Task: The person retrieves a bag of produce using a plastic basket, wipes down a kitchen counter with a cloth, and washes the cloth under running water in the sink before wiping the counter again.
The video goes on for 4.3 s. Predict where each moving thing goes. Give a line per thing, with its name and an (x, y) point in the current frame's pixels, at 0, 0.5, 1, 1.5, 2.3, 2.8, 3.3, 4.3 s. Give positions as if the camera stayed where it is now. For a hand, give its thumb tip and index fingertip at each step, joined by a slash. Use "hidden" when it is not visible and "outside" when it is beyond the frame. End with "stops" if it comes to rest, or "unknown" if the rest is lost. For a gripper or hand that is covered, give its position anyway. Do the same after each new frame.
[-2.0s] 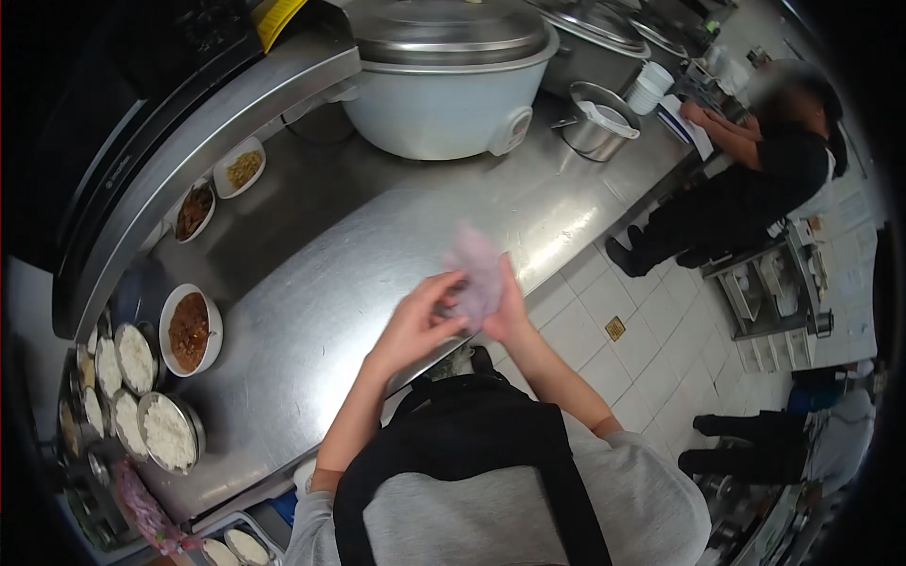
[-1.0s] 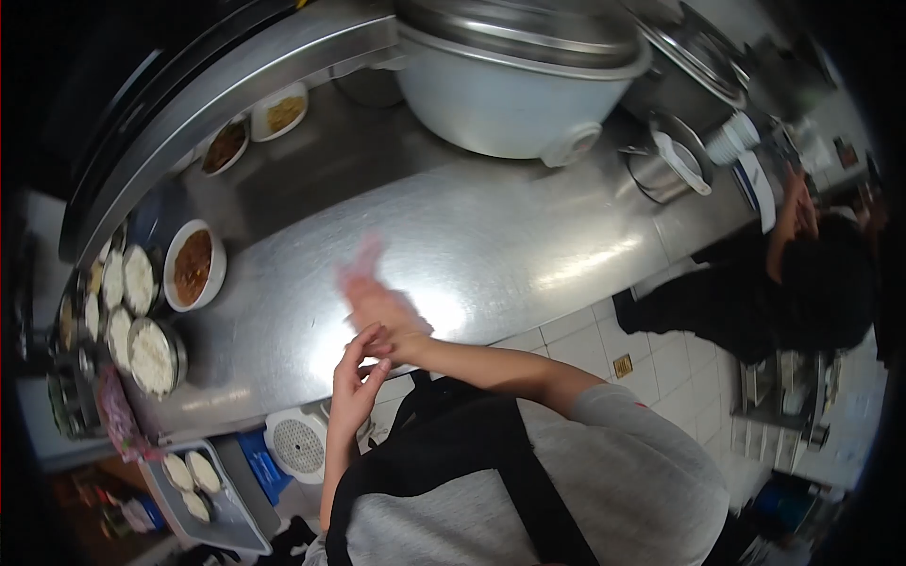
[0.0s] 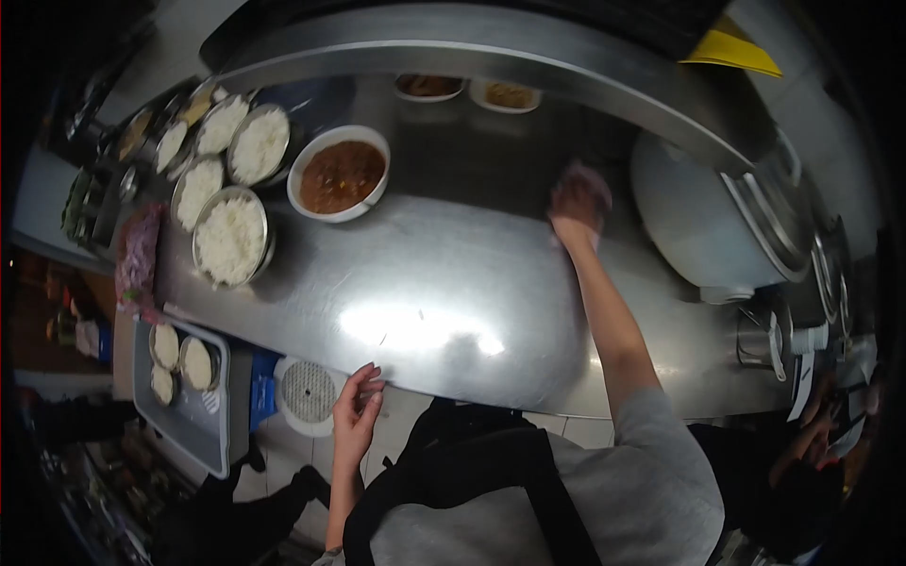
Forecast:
pink cleaning cloth: (582, 195) (339, 331) (688, 406) (670, 437) (744, 404) (763, 397) (784, 371) (743, 406)
left hand: (378, 392)/(371, 364) (357, 379)/(355, 350) (523, 393)/(539, 370) (582, 412)/(600, 393) (710, 458)/(719, 447) (738, 429)/(745, 421) (751, 386)/(755, 378) (686, 476)/(691, 465)
right hand: (556, 196)/(570, 179) (333, 355)/(320, 330) (666, 423)/(679, 409) (688, 426)/(692, 416) (742, 392)/(750, 383) (765, 372)/(774, 365) (785, 357)/(790, 353) (730, 425)/(739, 412)

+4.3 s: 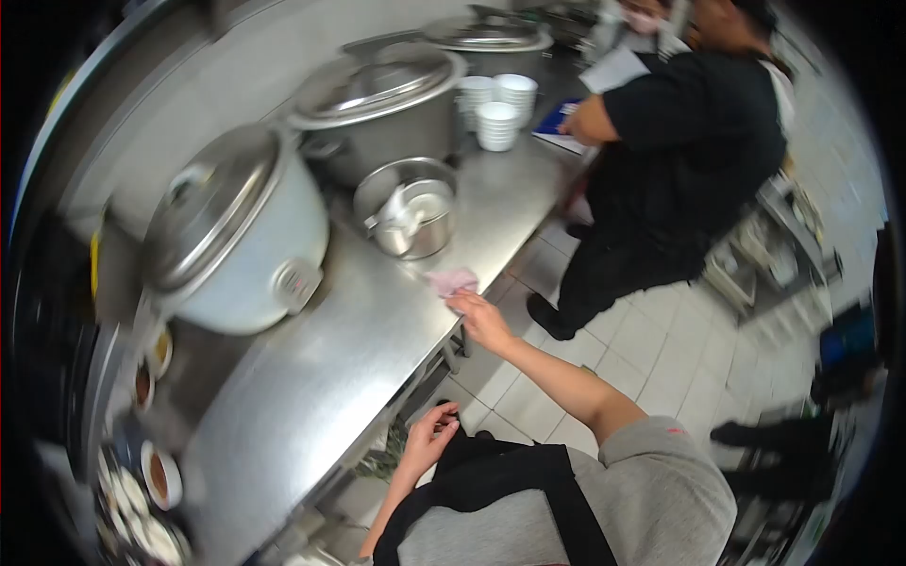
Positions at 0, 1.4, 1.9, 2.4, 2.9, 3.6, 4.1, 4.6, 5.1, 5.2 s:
pink cleaning cloth: (453, 284) outside outside outside outside outside outside outside hidden hidden
left hand: (455, 423)/(454, 405) outside outside outside outside outside unknown
right hand: (472, 310)/(453, 296) outside outside outside (158, 563)/(155, 555) outside outside outside unknown

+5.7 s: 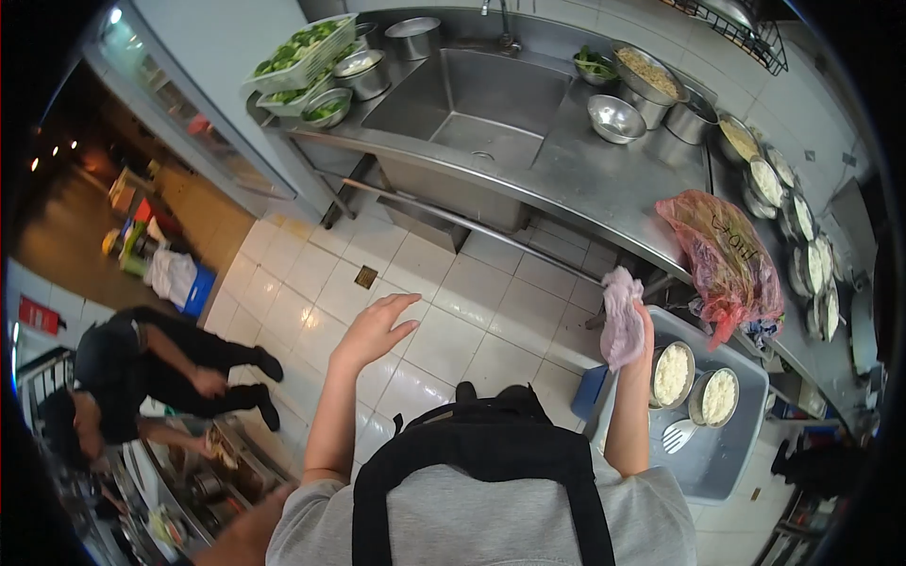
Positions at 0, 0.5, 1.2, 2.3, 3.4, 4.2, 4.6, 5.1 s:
pink cleaning cloth: (620, 317) (561, 136) (511, 59) (485, 51) (480, 46) (481, 59) (469, 54) (482, 52)
left hand: (416, 322)/(418, 294) (428, 201)/(432, 186) (411, 106)/(411, 100) (488, 30)/(490, 35) (481, 22)/(484, 21) (490, 44)/(489, 47) (478, 45)/(478, 43) (482, 43)/(492, 49)
right hand: (636, 296)/(624, 278) (567, 116)/(561, 110) (505, 42)/(508, 37) (493, 38)/(494, 38) (477, 54)/(485, 51) (509, 47)/(518, 46) (512, 30)/(520, 33) (495, 44)/(495, 40)

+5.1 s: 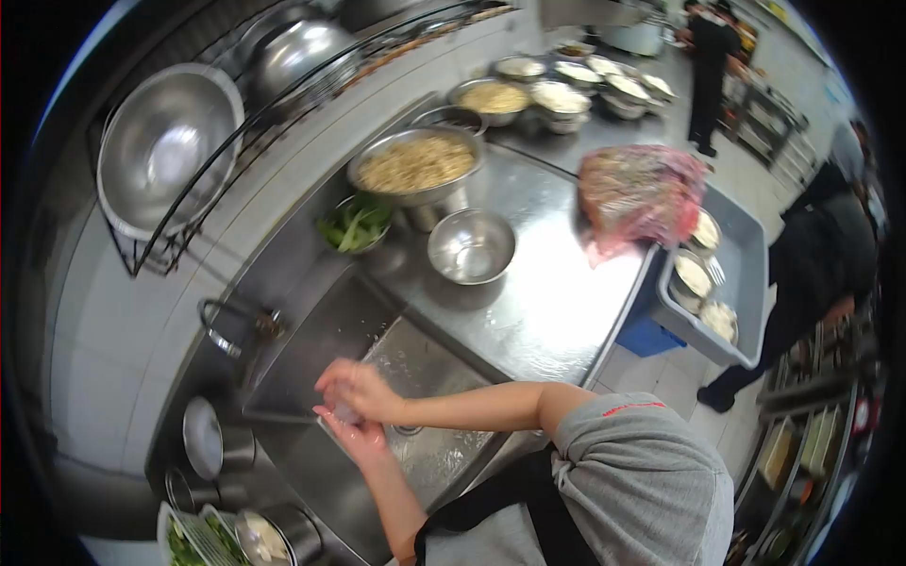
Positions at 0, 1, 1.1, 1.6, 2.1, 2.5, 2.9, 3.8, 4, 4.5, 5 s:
pink cleaning cloth: (345, 410) (437, 424) (439, 425) (534, 416) (707, 505) (715, 505) (750, 408) (777, 327) (775, 295) (753, 269) (799, 235)
left hand: (324, 402)/(332, 387) (469, 373)/(453, 399) (471, 371)/(458, 397) (587, 373)/(566, 386) (670, 382)/(664, 368) (685, 395)/(679, 376) (700, 371)/(688, 361) (750, 333)/(739, 338) (753, 326)/(742, 329) (743, 319)/(731, 306) (707, 387)/(687, 395)
right hand: (335, 384)/(328, 382) (436, 448)/(439, 441) (442, 446)/(443, 439) (518, 435)/(519, 427) (705, 503)/(709, 496) (716, 503)/(721, 502) (753, 408)/(756, 408) (784, 325)/(785, 321) (780, 292)/(780, 288) (763, 253)/(765, 256) (809, 225)/(809, 231)

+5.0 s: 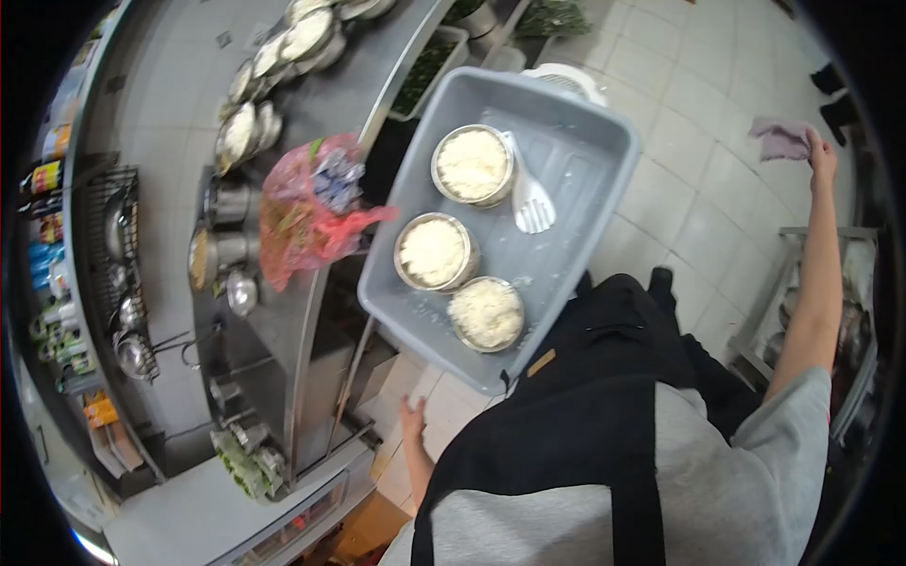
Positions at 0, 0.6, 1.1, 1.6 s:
pink cleaning cloth: (781, 139) (791, 161) (722, 87) outside
left hand: (424, 393)/(408, 390) (455, 200)/(419, 179) (651, 30)/(626, 17) outside
right hand: (806, 125)/(811, 136) (801, 152)/(807, 166) (721, 82)/(719, 85) outside

